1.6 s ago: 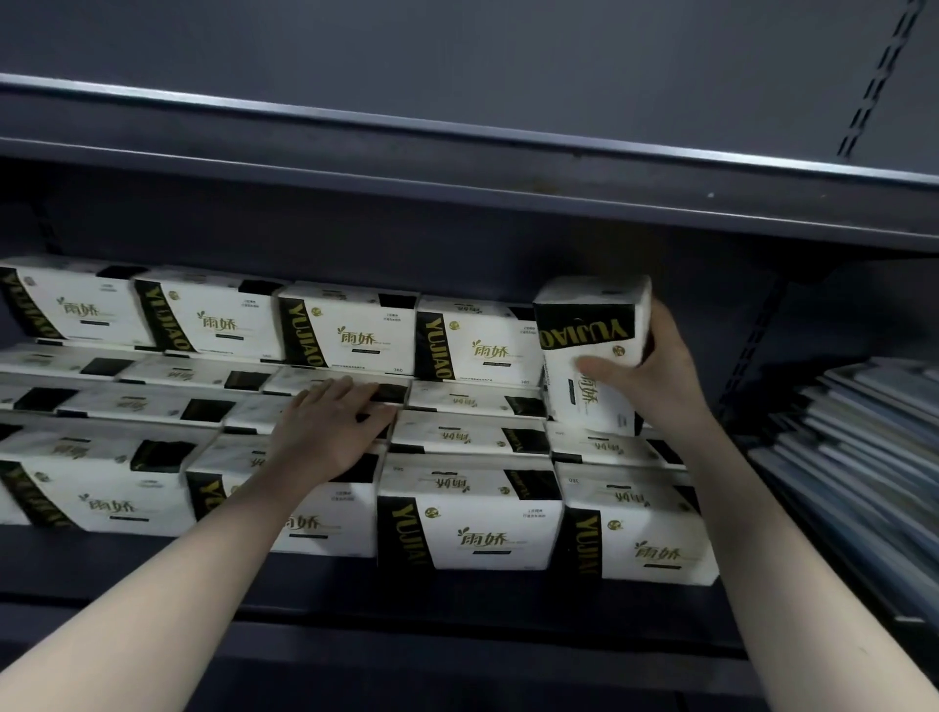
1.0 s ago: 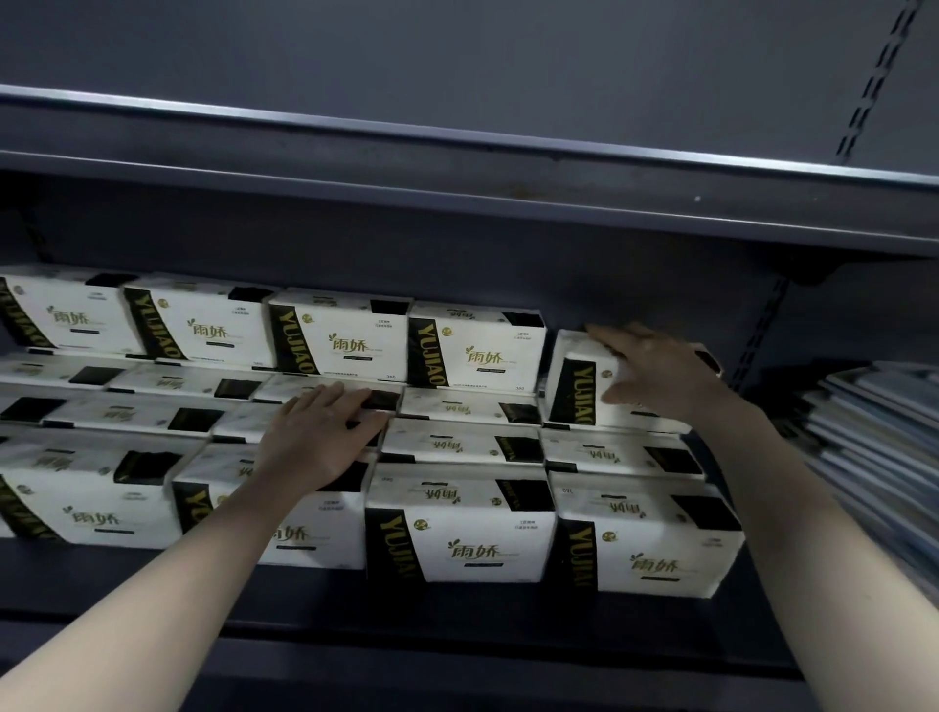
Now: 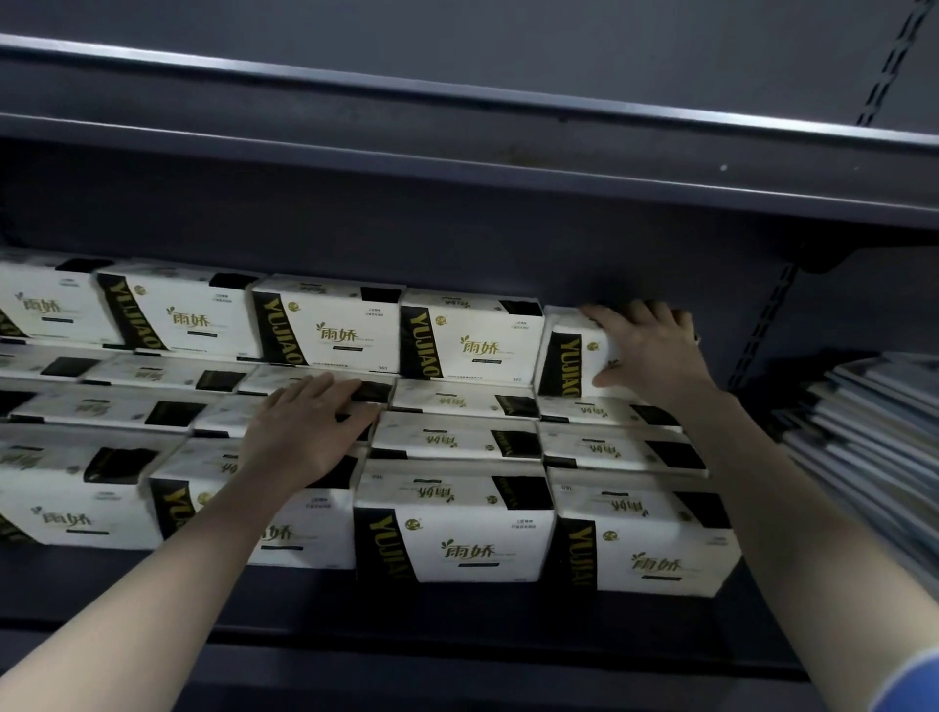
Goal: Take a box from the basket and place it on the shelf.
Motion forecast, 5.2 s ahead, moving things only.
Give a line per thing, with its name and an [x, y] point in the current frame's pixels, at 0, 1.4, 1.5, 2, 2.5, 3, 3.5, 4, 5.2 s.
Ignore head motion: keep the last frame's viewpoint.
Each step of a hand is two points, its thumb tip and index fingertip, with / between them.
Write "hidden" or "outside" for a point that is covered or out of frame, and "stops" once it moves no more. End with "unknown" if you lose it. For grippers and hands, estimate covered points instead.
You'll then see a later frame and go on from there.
left hand: [377, 402]/[358, 368] [339, 391]/[323, 359] [325, 406]/[310, 364] [240, 541]/[218, 473] outside outside outside outside outside
right hand: [597, 378]/[590, 302] [540, 390]/[569, 335] [526, 410]/[555, 353] [411, 561]/[468, 469] outside/[451, 692] outside outside outside outside

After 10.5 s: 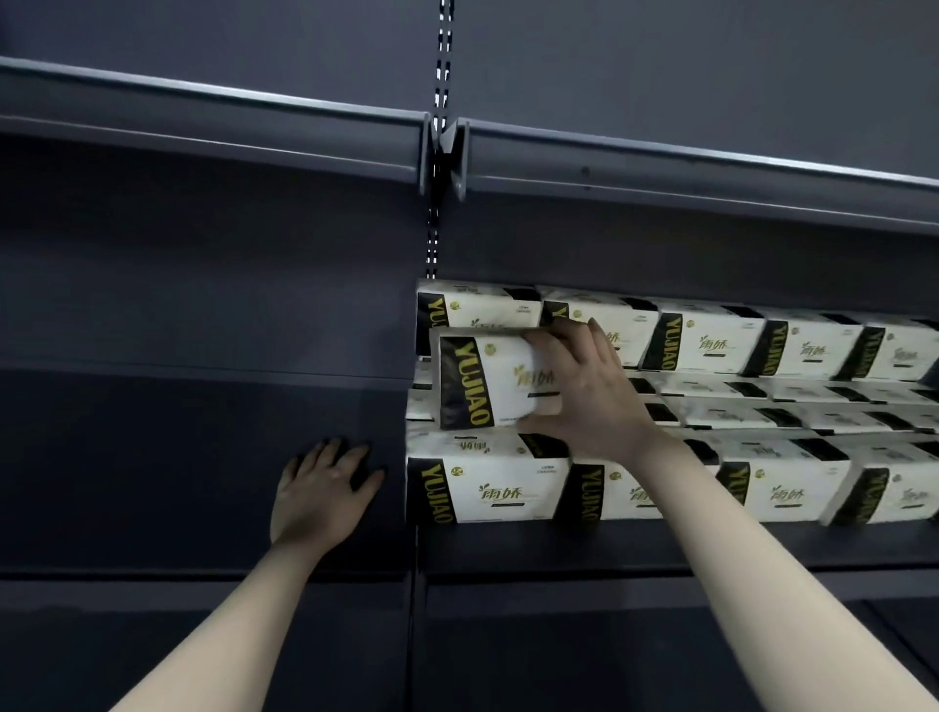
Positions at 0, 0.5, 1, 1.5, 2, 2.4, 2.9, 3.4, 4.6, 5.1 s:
white and black Yujiao tissue pack: [506, 379] [502, 375] [487, 346] [483, 342] stops
left hand: [379, 462]/[366, 432] [379, 461]/[368, 428] [380, 461]/[367, 429] [380, 463]/[367, 430] [376, 466]/[368, 428] [382, 460]/[365, 430] [366, 488]/[340, 451] [530, 525]/[460, 426] outside/[841, 646] outside/[765, 698]
right hand: [519, 420]/[531, 332] [520, 406]/[532, 332] [503, 377]/[509, 309] [510, 378]/[510, 307] [497, 379]/[502, 313] [492, 374]/[504, 304] [567, 410]/[579, 369] [694, 575]/[679, 465] outside outside

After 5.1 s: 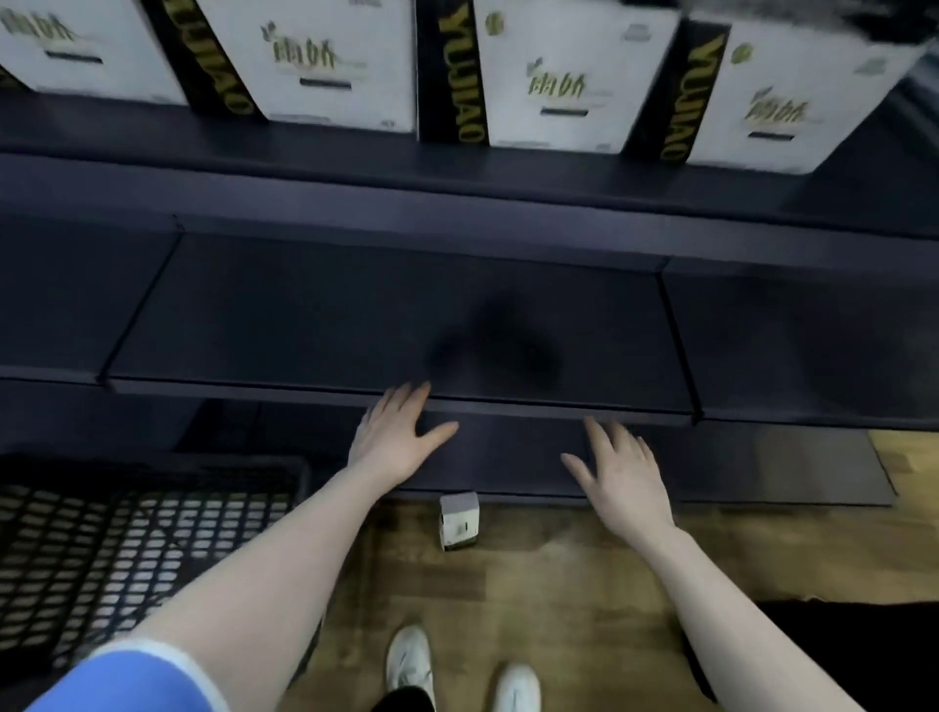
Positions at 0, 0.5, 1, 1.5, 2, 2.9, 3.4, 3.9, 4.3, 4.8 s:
white and black Yujiao tissue pack: [459, 521] [459, 521] [459, 521] [460, 521] [468, 525] [264, 444] outside outside outside outside
left hand: [455, 417]/[426, 374] [459, 512]/[429, 479] [468, 538]/[433, 513] [464, 538]/[443, 518] [460, 545]/[446, 515] [240, 467]/[229, 404] outside outside outside outside
right hand: [567, 448]/[591, 409] [534, 513]/[546, 488] [525, 532]/[537, 511] [527, 525]/[538, 501] [518, 525]/[532, 503] [354, 407]/[401, 316] outside outside outside outside

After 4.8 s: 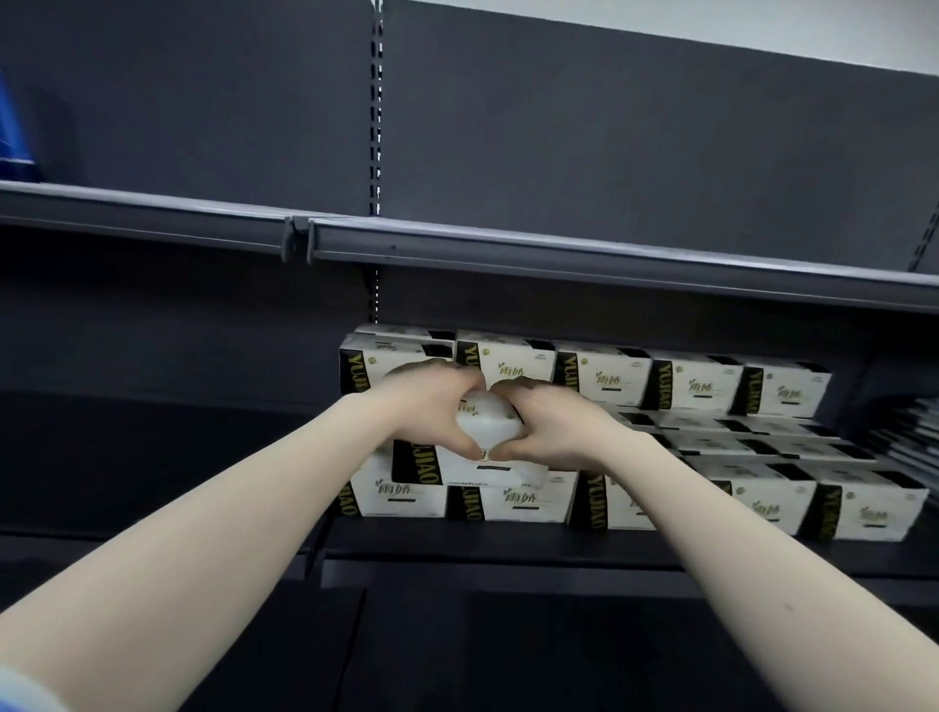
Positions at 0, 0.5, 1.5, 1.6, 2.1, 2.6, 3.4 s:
white and black Yujiao tissue pack: [472, 439] [524, 406] [513, 395] [510, 392] [502, 378] stops
left hand: [485, 449]/[484, 391] [471, 399]/[459, 356] [429, 418]/[421, 405] stops
right hand: [485, 451]/[487, 394] [539, 410]/[541, 369] [534, 428]/[534, 369] [531, 422]/[530, 364] [515, 402]/[521, 353] [512, 396]/[516, 347] [509, 392]/[523, 337]

